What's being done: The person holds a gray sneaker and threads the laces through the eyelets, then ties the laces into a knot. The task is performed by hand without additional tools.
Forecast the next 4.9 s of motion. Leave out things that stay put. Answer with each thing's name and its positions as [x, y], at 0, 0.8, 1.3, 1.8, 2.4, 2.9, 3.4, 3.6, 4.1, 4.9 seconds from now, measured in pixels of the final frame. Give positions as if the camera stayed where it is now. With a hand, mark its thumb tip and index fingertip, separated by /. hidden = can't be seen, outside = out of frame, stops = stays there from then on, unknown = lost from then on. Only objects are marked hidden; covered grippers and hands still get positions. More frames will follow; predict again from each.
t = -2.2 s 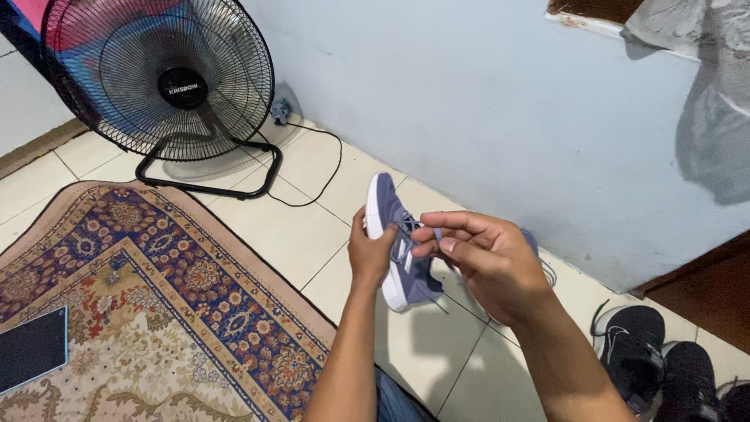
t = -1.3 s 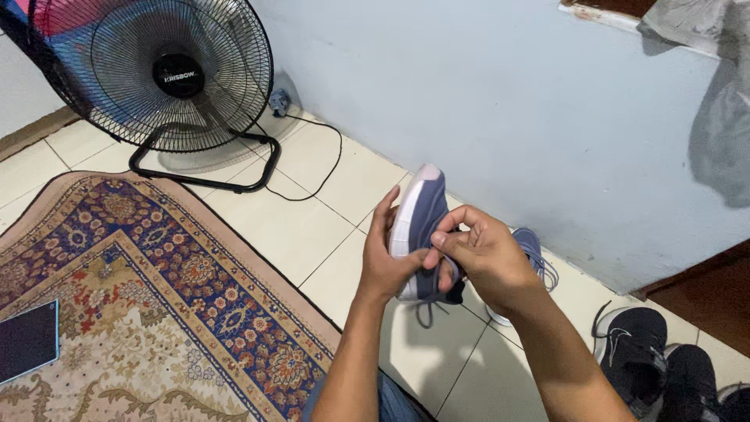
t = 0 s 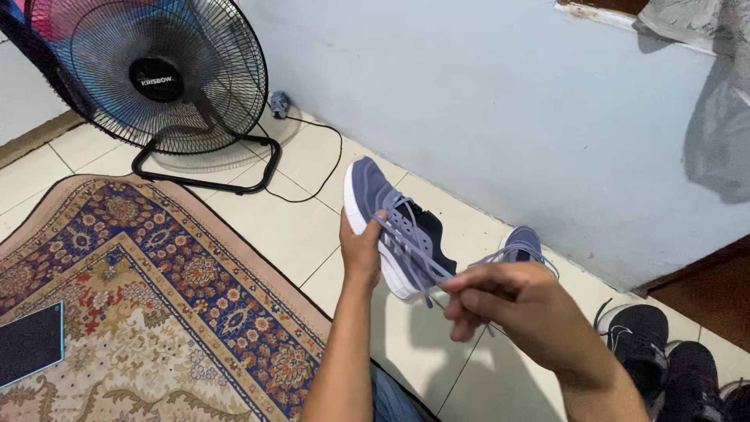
gray-purple sneaker: [394, 229] [425, 261] [424, 264] [420, 258] [419, 263] [421, 261] [425, 257] [426, 256] [426, 252] [425, 248]
gray-purple shoelace: [416, 256] [436, 257] [431, 280] [434, 281] [435, 276] [437, 262] [439, 259] [440, 258] [438, 252] [435, 243]
left hand: [382, 213]/[368, 195] [413, 243]/[414, 209] [400, 235]/[414, 217] [402, 234]/[415, 213] [407, 248]/[415, 212] [419, 254]/[412, 208] [426, 262]/[416, 203] [424, 260]/[416, 205] [426, 256]/[415, 201] [422, 253]/[412, 199]
right hand: [467, 297]/[450, 290] [627, 251]/[613, 235] [500, 236]/[495, 236] [450, 255]/[440, 242] [440, 252]/[444, 236] [442, 250]/[446, 242] [446, 245]/[450, 240] [445, 244]/[448, 239] [443, 241]/[446, 240] [446, 244]/[450, 220]

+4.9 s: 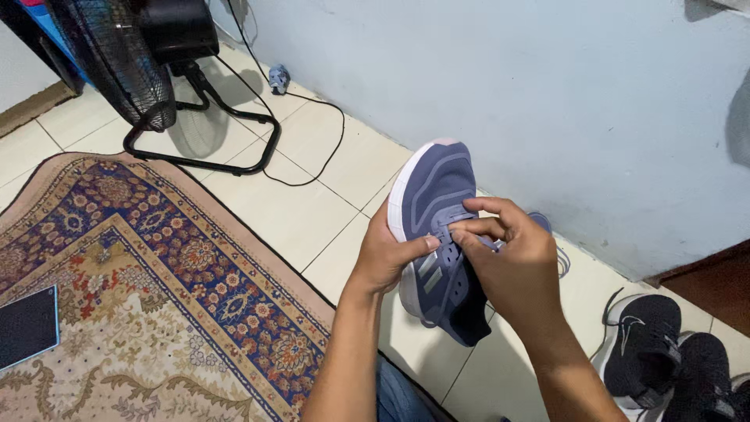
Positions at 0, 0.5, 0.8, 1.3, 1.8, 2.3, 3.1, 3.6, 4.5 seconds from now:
gray-purple sneaker: [438, 237] [437, 233] [433, 213] [426, 205] [434, 208] [432, 206] [433, 206] [427, 211] [432, 216]
gray-purple shoelace: [450, 232] [452, 230] [458, 210] [448, 206] [440, 209] [443, 210] [450, 215] [429, 216] [437, 223]
left hand: [435, 242]/[425, 184] [432, 238]/[424, 185] [435, 228]/[414, 180] [427, 224]/[394, 185] [423, 225]/[391, 185] [425, 228]/[394, 189] [428, 231]/[404, 191] [414, 226]/[392, 191] [416, 235]/[401, 193]
right hand: [462, 233]/[467, 207] [470, 235]/[471, 193] [448, 245]/[471, 236] [439, 245]/[445, 252] [443, 262]/[446, 259] [438, 248]/[440, 257] [441, 235]/[444, 246] [416, 281]/[429, 285] [421, 281]/[428, 287]

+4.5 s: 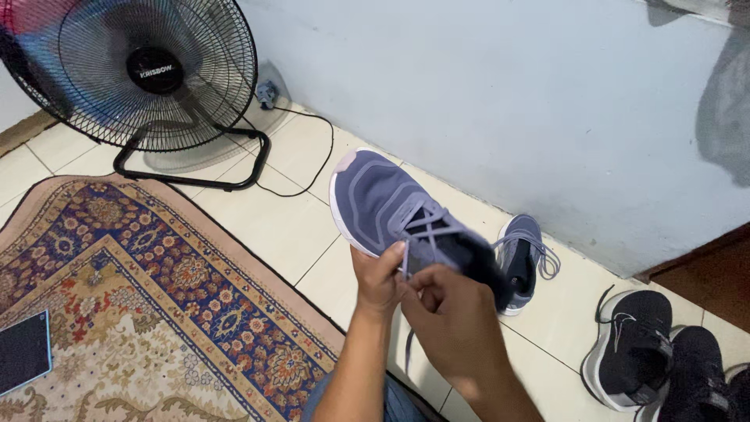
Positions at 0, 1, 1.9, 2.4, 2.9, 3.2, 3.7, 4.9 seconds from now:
gray-purple sneaker: [415, 225] [365, 236] [380, 222] [412, 225] [424, 220] stops
gray-purple shoelace: [417, 232] [372, 219] [373, 219] [426, 212] [433, 220] [431, 223] [424, 224] [424, 226]
left hand: [399, 245]/[383, 204] [335, 241]/[364, 189] [363, 231]/[357, 201] [401, 235]/[378, 199] [415, 242]/[389, 206] [413, 243]/[387, 210] [411, 241]/[386, 213] [409, 242]/[392, 210]
right hand: [404, 291]/[412, 295] [514, 278]/[506, 291] [481, 268]/[474, 292] [537, 210]/[537, 205] [423, 252]/[425, 260] [421, 268]/[421, 285] [426, 274]/[425, 281] [418, 258]/[418, 268]

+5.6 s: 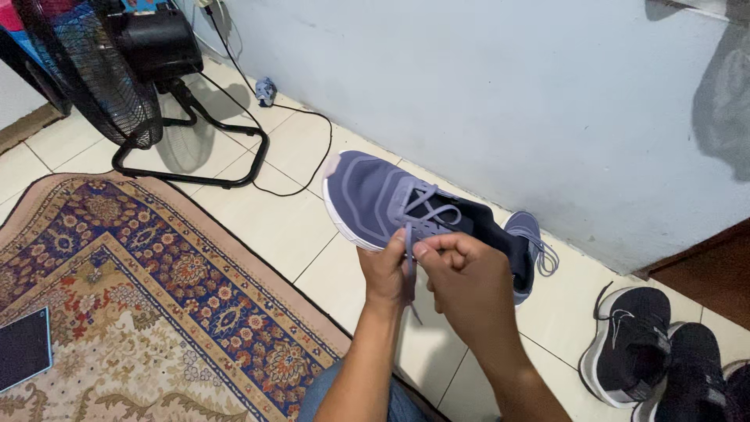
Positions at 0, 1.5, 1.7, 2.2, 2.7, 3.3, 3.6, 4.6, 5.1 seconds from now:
gray-purple shoelace: [417, 220] [419, 231] [423, 234] [430, 235] [436, 226] [425, 222] [442, 220] [396, 244] [392, 245]
left hand: [401, 234]/[388, 204] [397, 243]/[393, 202] [405, 244]/[401, 206] [412, 247]/[408, 204] [413, 240]/[404, 204] [399, 242]/[402, 215] [409, 250]/[412, 217] [378, 244]/[401, 199] [371, 239]/[393, 182]
right hand: [420, 247]/[420, 253] [461, 271]/[456, 259] [453, 274]/[449, 249] [467, 266]/[451, 247] [432, 258]/[438, 255] [426, 260]/[431, 265] [426, 248]/[426, 253] [383, 370]/[401, 364] [394, 380]/[408, 374]

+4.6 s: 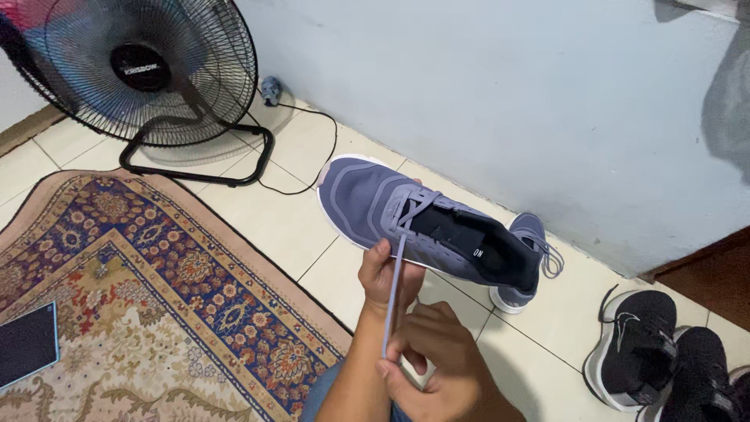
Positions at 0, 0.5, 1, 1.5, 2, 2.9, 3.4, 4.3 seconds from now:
gray-purple sneaker: [422, 223] [420, 225] [419, 220] [422, 218] [418, 216] [428, 217] [475, 217] [467, 191]
gray-purple shoelace: [401, 244] [397, 245] [401, 240] [411, 240] [413, 234] [432, 229] [477, 218] [468, 205]
left hand: [383, 244]/[407, 199] [376, 239]/[399, 182] [378, 233]/[396, 197] [386, 234]/[394, 196] [387, 231]/[403, 196] [404, 244]/[407, 204] [386, 217]/[475, 224] [457, 252]/[456, 208]
right hand: [386, 369]/[404, 364] [397, 379]/[411, 374] [407, 370]/[422, 363] [426, 371]/[438, 361] [474, 269]/[479, 270] [451, 239]/[456, 225] [511, 226]/[505, 213] [490, 212]/[494, 201]

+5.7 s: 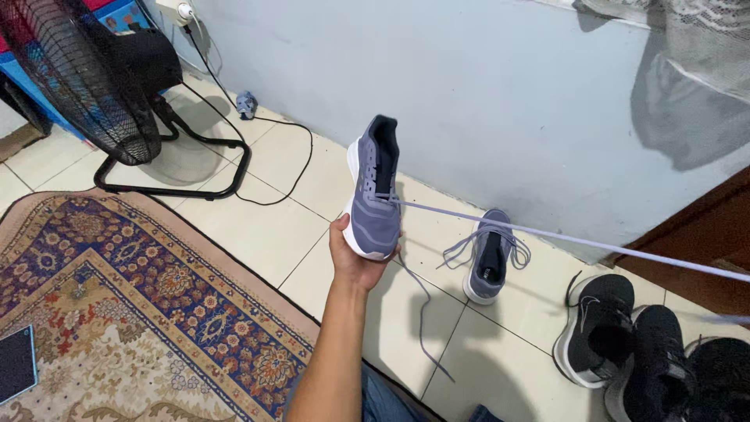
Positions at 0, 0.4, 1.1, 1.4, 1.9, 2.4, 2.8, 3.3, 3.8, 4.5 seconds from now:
gray-purple sneaker: [375, 191] [374, 195] [403, 185] [419, 185] [428, 190] [431, 196] [424, 215] [424, 216] [430, 215] [441, 222]
gray-purple shoelace: hidden [428, 212] [431, 209] [433, 206] [435, 216] [436, 220] [426, 235] [424, 239] [426, 238] [436, 236]
left hand: [344, 215]/[377, 203] [348, 218]/[376, 207] [378, 226]/[410, 209] [386, 226]/[426, 212] [396, 220]/[434, 210] [398, 224]/[432, 212] [412, 229]/[426, 216] [408, 232]/[423, 214] [412, 233]/[429, 213] [419, 228]/[440, 221]

